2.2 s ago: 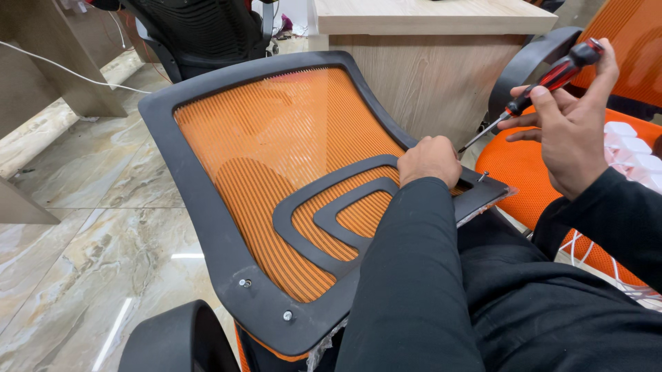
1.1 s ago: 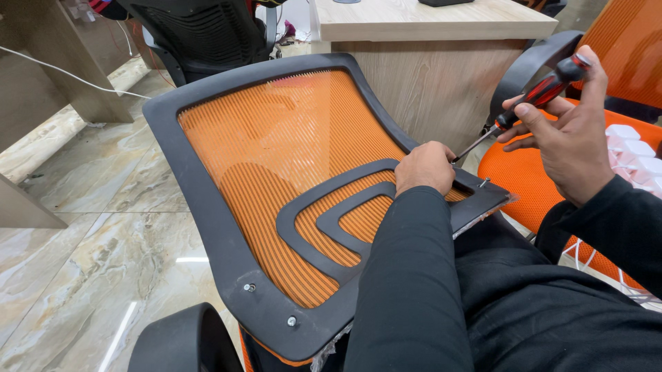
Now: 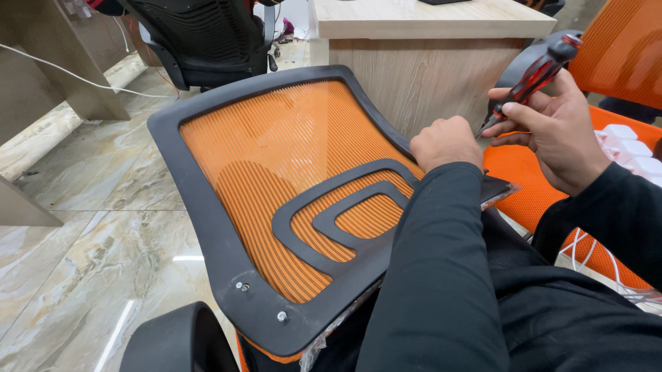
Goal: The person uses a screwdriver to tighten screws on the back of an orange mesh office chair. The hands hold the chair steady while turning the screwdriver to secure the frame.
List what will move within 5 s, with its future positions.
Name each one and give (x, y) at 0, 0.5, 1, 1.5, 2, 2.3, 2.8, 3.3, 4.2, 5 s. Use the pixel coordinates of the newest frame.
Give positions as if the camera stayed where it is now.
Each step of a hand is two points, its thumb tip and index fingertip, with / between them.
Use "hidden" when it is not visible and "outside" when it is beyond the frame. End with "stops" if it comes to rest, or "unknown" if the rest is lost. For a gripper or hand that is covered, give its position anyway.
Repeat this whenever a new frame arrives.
red and black screwdriver: (523, 90) (517, 90) (518, 92) (518, 92) (537, 113) (551, 111) (495, 160) (493, 158) (485, 172) (484, 172)
left hand: (465, 146)/(460, 142) (451, 151)/(452, 148) (451, 150)/(457, 144) (451, 154)/(456, 147) (449, 156)/(458, 149) (447, 156)/(453, 153) (449, 154)/(451, 156) (451, 160)/(451, 154) stops
right hand: (510, 108)/(522, 80) (510, 106)/(507, 89) (510, 111)/(517, 72) (507, 109)/(514, 79) (510, 100)/(497, 96) (530, 86)/(509, 97) (466, 170)/(452, 149) (464, 171)/(457, 158) (453, 177)/(450, 154) (453, 178)/(452, 155)

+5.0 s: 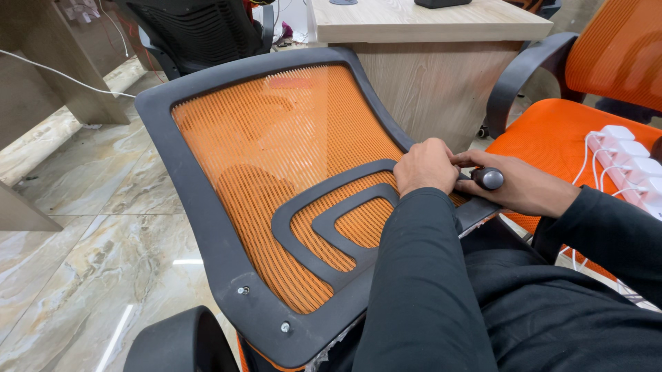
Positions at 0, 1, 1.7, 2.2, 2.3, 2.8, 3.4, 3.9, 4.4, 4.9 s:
red and black screwdriver: (484, 178) (488, 175) (542, 120) (538, 113) (538, 110) (536, 111) (531, 113) (532, 111) (525, 108) (524, 105)
left hand: (452, 169)/(448, 159) (448, 168)/(448, 159) (451, 170)/(453, 163) (448, 169)/(447, 161) (448, 169)/(447, 161) (451, 169)/(447, 162) (454, 171)/(448, 161) (459, 166)/(460, 158) (452, 163)/(458, 155) (456, 156)/(456, 154)
right hand: (454, 184)/(453, 161) (457, 183)/(455, 161) (514, 113)/(509, 110) (511, 116)/(517, 95) (514, 108)/(509, 98) (512, 107)/(505, 103) (504, 114)/(500, 103) (506, 111)/(503, 98) (508, 131)/(523, 77) (507, 127)/(534, 70)

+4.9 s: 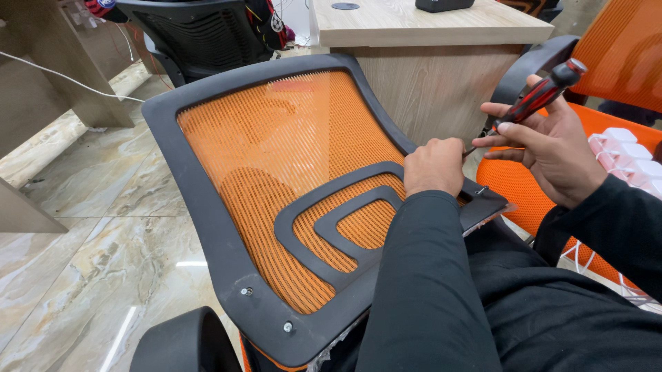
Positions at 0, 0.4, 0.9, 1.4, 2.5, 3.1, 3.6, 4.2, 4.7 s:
red and black screwdriver: (524, 107) (522, 108) (521, 107) (520, 104) (515, 105) (504, 107) (503, 107) (497, 104) (498, 103)
left hand: (458, 158)/(457, 156) (457, 158)/(455, 156) (450, 160)/(453, 155) (450, 160)/(453, 156) (448, 167)/(451, 154) (441, 166)/(446, 155) stops
right hand: (508, 129)/(534, 74) (507, 131)/(534, 71) (510, 130)/(534, 75) (510, 125)/(528, 80) (512, 121)/(526, 84) (496, 122)/(512, 85) (499, 120)/(512, 82) (501, 115)/(508, 84) (494, 116)/(505, 86)

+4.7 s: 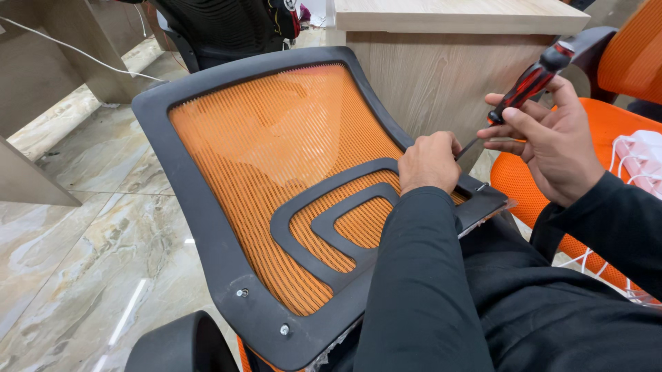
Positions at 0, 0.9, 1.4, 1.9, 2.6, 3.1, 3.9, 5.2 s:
red and black screwdriver: (516, 97) (522, 99) (521, 100) (522, 101) (520, 101) (520, 104) (524, 105) (545, 104)
left hand: (449, 162)/(455, 152) (456, 165)/(461, 156) (453, 166)/(457, 154) (454, 163)/(448, 156) (451, 164)/(448, 154) (455, 168)/(449, 158) (449, 164)/(449, 158) (450, 169)/(454, 166)
right hand: (510, 112)/(525, 78) (512, 114)/(533, 71) (507, 116)/(532, 72) (513, 116)/(534, 74) (511, 113)/(534, 67) (512, 112)/(530, 73) (523, 111)/(538, 71) (538, 95)/(574, 67)

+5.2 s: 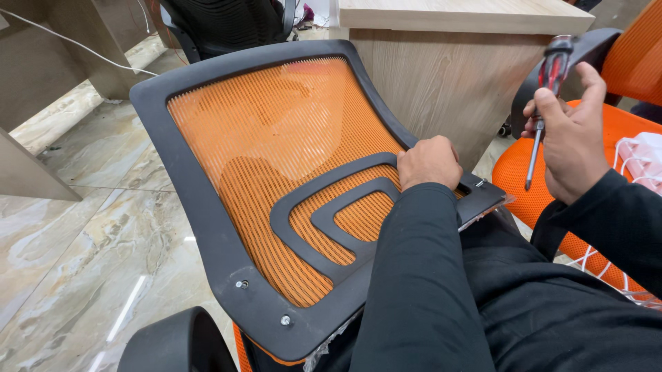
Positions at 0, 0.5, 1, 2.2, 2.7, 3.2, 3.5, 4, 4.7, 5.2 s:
red and black screwdriver: (546, 99) (464, 150) (468, 151) (539, 86) (530, 89) (527, 91) (526, 89) (525, 90) stops
orange mesh chair backrest: (297, 183) (298, 183) (310, 195) (310, 186) stops
left hand: (450, 164)/(454, 161) (450, 163)/(444, 159) (461, 166)/(444, 153) (472, 176)/(467, 173) (472, 175)/(467, 169) (472, 174)/(466, 164) (475, 172)/(469, 162) (473, 171)/(478, 159) (469, 172)/(476, 154) (472, 168)/(475, 153)
right hand: (539, 90)/(576, 62) (460, 166)/(464, 109) (473, 168)/(457, 118) (532, 94)/(600, 41) (518, 103)/(591, 43) (522, 103)/(587, 44) (514, 104)/(567, 48) (510, 102)/(559, 50) (523, 98)/(540, 58) (518, 95)/(539, 58)

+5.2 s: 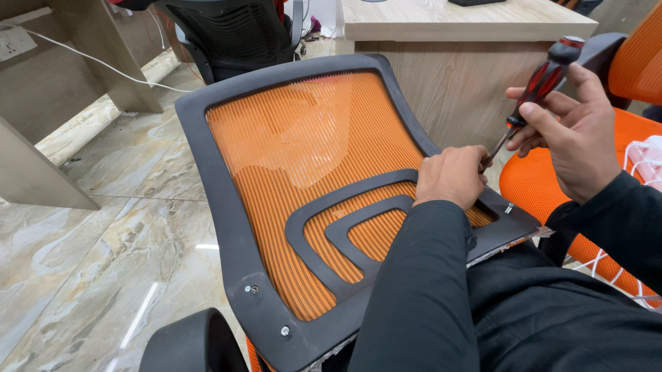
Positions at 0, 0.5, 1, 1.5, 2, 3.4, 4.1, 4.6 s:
red and black screwdriver: (531, 100) (530, 99) (528, 99) (524, 98) (523, 97) (543, 120) (510, 153) (510, 155)
left hand: (484, 178)/(487, 164) (483, 178)/(484, 164) (482, 177)/(483, 165) (483, 183)/(475, 177) (486, 185)/(479, 175) (480, 184)/(476, 177) (480, 186)/(486, 183) (485, 183)/(476, 179)
right hand: (529, 107)/(548, 70) (534, 103)/(531, 86) (525, 109)/(524, 92) (527, 107)/(524, 90) (523, 110)/(526, 92) (522, 107)/(512, 116) (483, 162)/(475, 154) (483, 172)/(473, 159)

